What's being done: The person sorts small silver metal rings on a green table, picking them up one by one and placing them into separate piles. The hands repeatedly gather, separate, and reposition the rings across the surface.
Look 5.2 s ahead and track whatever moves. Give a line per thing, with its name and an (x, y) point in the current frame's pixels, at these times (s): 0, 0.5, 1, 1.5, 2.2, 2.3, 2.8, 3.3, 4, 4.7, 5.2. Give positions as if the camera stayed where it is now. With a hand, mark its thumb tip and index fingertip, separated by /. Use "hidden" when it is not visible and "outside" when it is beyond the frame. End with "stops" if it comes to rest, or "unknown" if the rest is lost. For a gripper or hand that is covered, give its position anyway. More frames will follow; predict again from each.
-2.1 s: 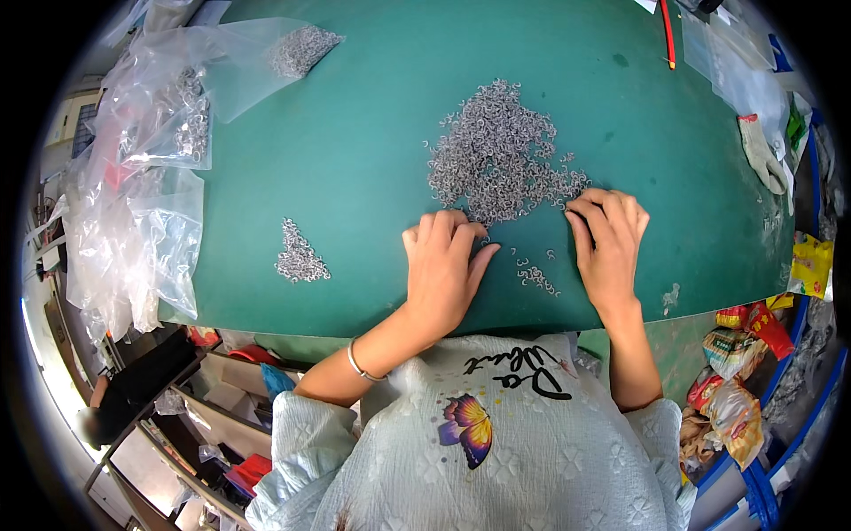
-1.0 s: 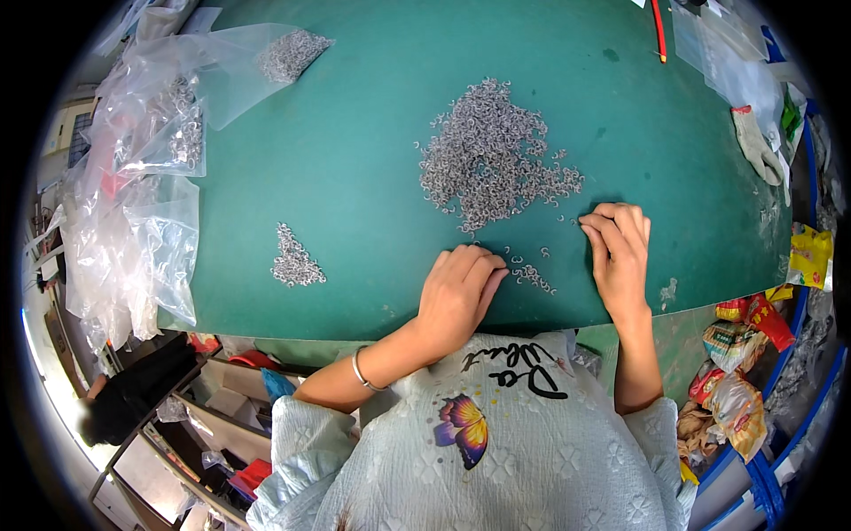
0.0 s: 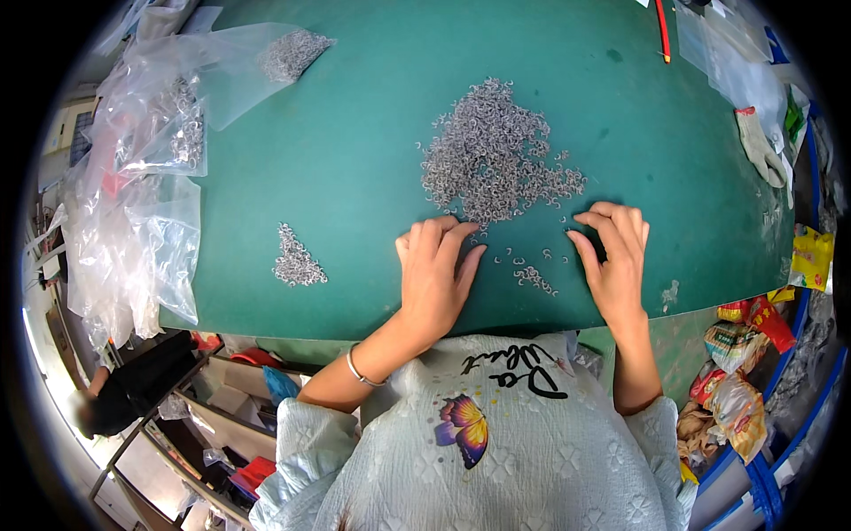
left hand: (476, 249)/(473, 228) (469, 246)/(468, 222) (465, 243)/(469, 229) (466, 242)/(467, 223) (455, 227)/(458, 219) (457, 227)/(461, 219) (490, 257)/(495, 247) (495, 264)/(501, 252) (506, 268)/(521, 246) (503, 227)/(522, 206) (511, 215)/(520, 198)
right hand: (573, 233)/(582, 227) (567, 253)/(572, 238) (568, 241)/(574, 234) (558, 234)/(566, 222) (557, 241)/(567, 231) (557, 221)/(570, 211) (563, 224)/(567, 217) (554, 211)/(562, 197) (547, 214)/(552, 204) (555, 229)/(558, 217) (583, 210)/(587, 203)

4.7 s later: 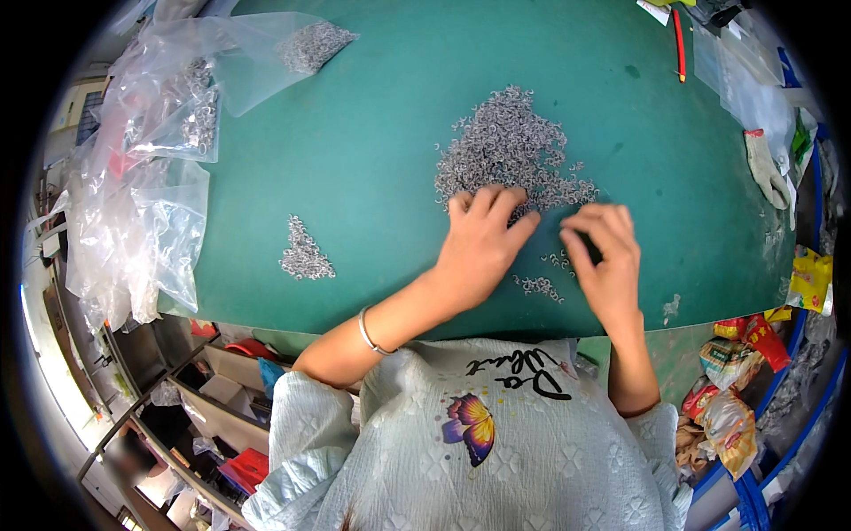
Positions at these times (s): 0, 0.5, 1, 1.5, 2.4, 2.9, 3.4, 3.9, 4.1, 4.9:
left hand: (513, 233)/(533, 213) (522, 221)/(532, 205) (525, 209)/(535, 195) (527, 220)/(538, 207) (551, 264)/(578, 236) (547, 249)/(565, 231) (571, 231)/(578, 216) (552, 257)/(552, 253) (552, 257)/(552, 250) (554, 257)/(568, 240)
right hand: (564, 238)/(568, 226) (592, 221)/(597, 214) (580, 214)/(586, 202) (568, 210)/(573, 201) (586, 227)/(594, 213) (590, 215)/(597, 205) (589, 242)/(596, 232) (593, 220)/(597, 217) (582, 237)/(589, 233) (583, 209)/(588, 197)

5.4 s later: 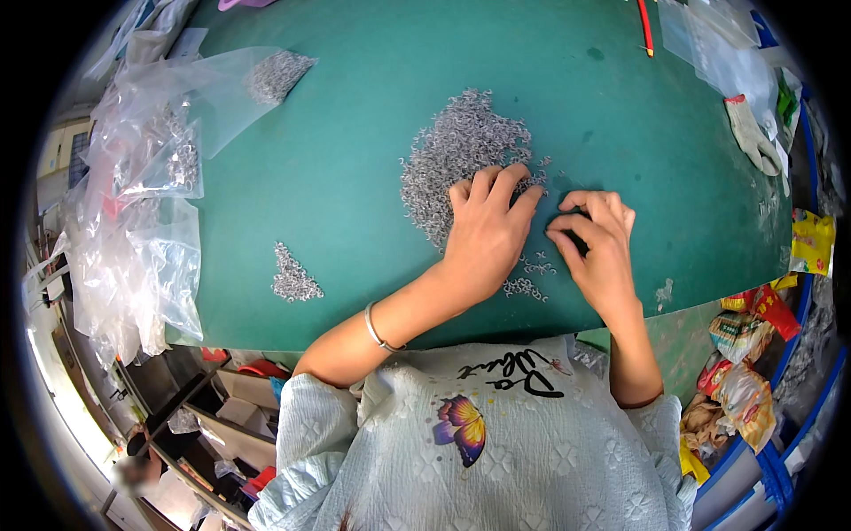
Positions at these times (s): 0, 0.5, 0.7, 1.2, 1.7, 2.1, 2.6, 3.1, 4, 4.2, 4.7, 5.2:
left hand: (525, 216)/(539, 189) (535, 272)/(551, 254) (544, 265)/(564, 239) (546, 267)/(565, 250) (557, 232)/(568, 220) (551, 235)/(559, 224) (543, 240)/(554, 230) (544, 241)/(558, 224) (539, 249)/(548, 238) (538, 253)/(547, 241) (547, 276)/(564, 262) (557, 279)/(573, 266)
right hand: (554, 232)/(559, 224) (564, 247)/(568, 234) (589, 233)/(592, 216) (596, 235)/(605, 220) (582, 244)/(588, 234) (573, 265)/(576, 253) (582, 253)/(587, 240) (583, 225)/(591, 216) (559, 238)/(563, 227) (574, 248)/(577, 239) (599, 264)/(598, 250) (617, 239)/(620, 229)

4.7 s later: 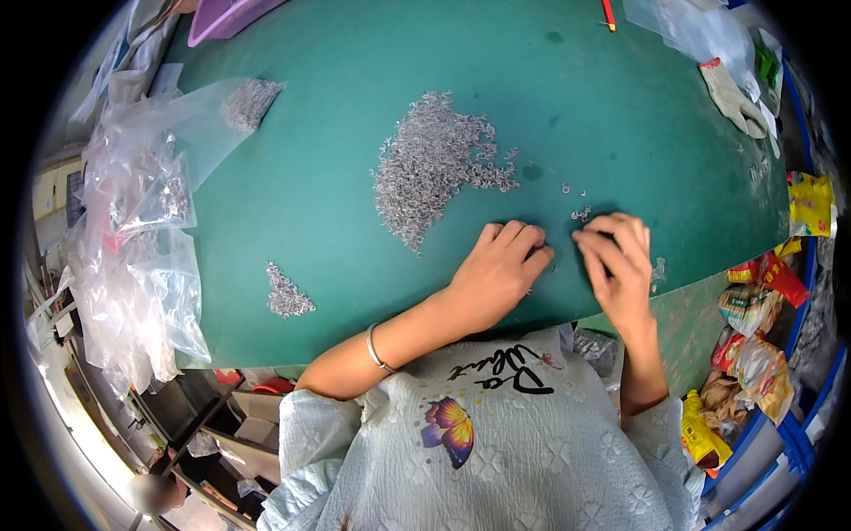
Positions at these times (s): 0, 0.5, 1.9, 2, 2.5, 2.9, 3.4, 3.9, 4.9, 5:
left hand: (533, 268)/(547, 252) (542, 270)/(556, 255) (540, 247)/(548, 238) (541, 253)/(549, 244) (540, 239)/(546, 230) (540, 241)/(542, 234) (541, 242)/(543, 233) (538, 246)/(541, 237) (553, 199)/(554, 191) (553, 200)/(553, 192)
right hand: (584, 251)/(580, 236) (601, 223)/(602, 212) (570, 254)/(572, 244) (569, 259)/(571, 248) (580, 208)/(586, 193) (573, 221)/(576, 215) (569, 220)/(576, 211) (580, 211)/(585, 206) (586, 221)/(590, 211) (583, 219)/(587, 210)

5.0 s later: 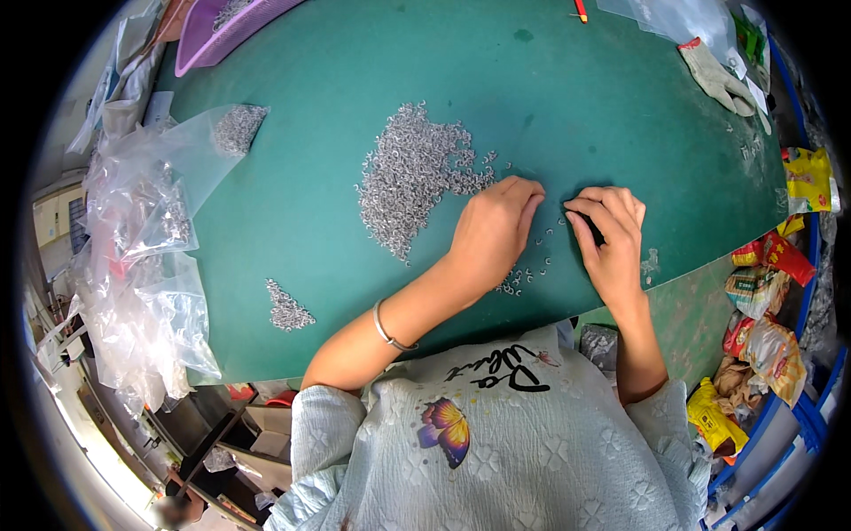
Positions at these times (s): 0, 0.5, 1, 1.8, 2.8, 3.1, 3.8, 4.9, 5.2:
left hand: (536, 200)/(536, 192) (549, 211)/(551, 206) (534, 211)/(537, 200) (531, 229)/(546, 209) (536, 269)/(562, 249) (551, 238)/(566, 218) (550, 215)/(555, 207) (531, 246)/(537, 237) (531, 241)/(535, 231)
right hand: (569, 216)/(572, 206) (557, 216)/(566, 206) (566, 202)/(568, 196) (569, 211)/(571, 201) (604, 216)/(608, 212) (593, 228)/(597, 222) (591, 232)/(595, 222) (594, 221)/(601, 214) (603, 221)/(606, 216)

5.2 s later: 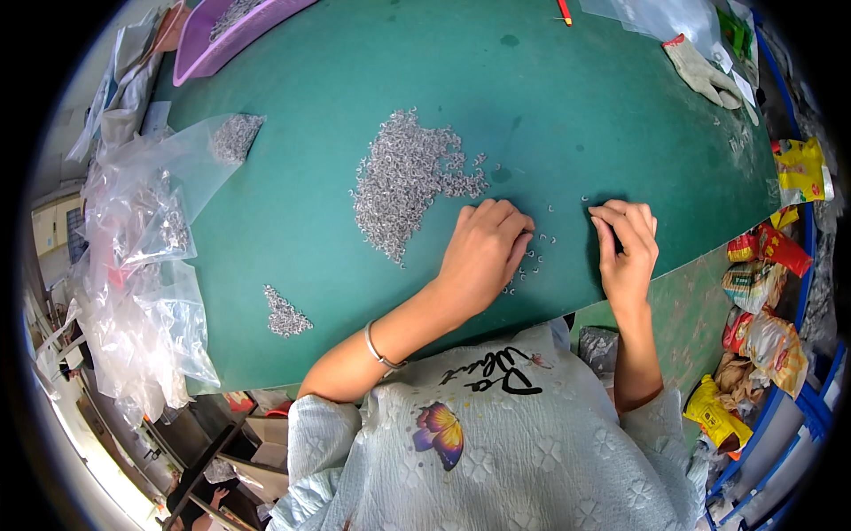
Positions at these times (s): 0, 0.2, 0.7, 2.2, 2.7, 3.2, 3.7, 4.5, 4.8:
large pile of silver rings: (404, 177) (404, 177) (404, 177) (404, 177) (404, 177) (404, 177) (404, 177) (411, 169) (408, 158)
small batch of silver rings: (528, 268) (528, 268) (528, 268) (528, 268) (373, 308) (280, 330) hidden hidden hidden
left hand: (523, 241)/(526, 231) (525, 236)/(527, 229) (549, 213)/(552, 200) (435, 266)/(446, 240) (384, 313)/(377, 296) (310, 347)/(280, 346) (323, 335)/(319, 322) (429, 204)/(425, 168) (409, 161)/(407, 137)
right hand: (594, 219)/(596, 214) (578, 228)/(581, 221) (584, 206)/(590, 198) (527, 263)/(536, 206) (447, 334)/(434, 272) (325, 338)/(298, 293) (362, 276)/(336, 221) (441, 221)/(426, 179) (435, 169)/(428, 145)

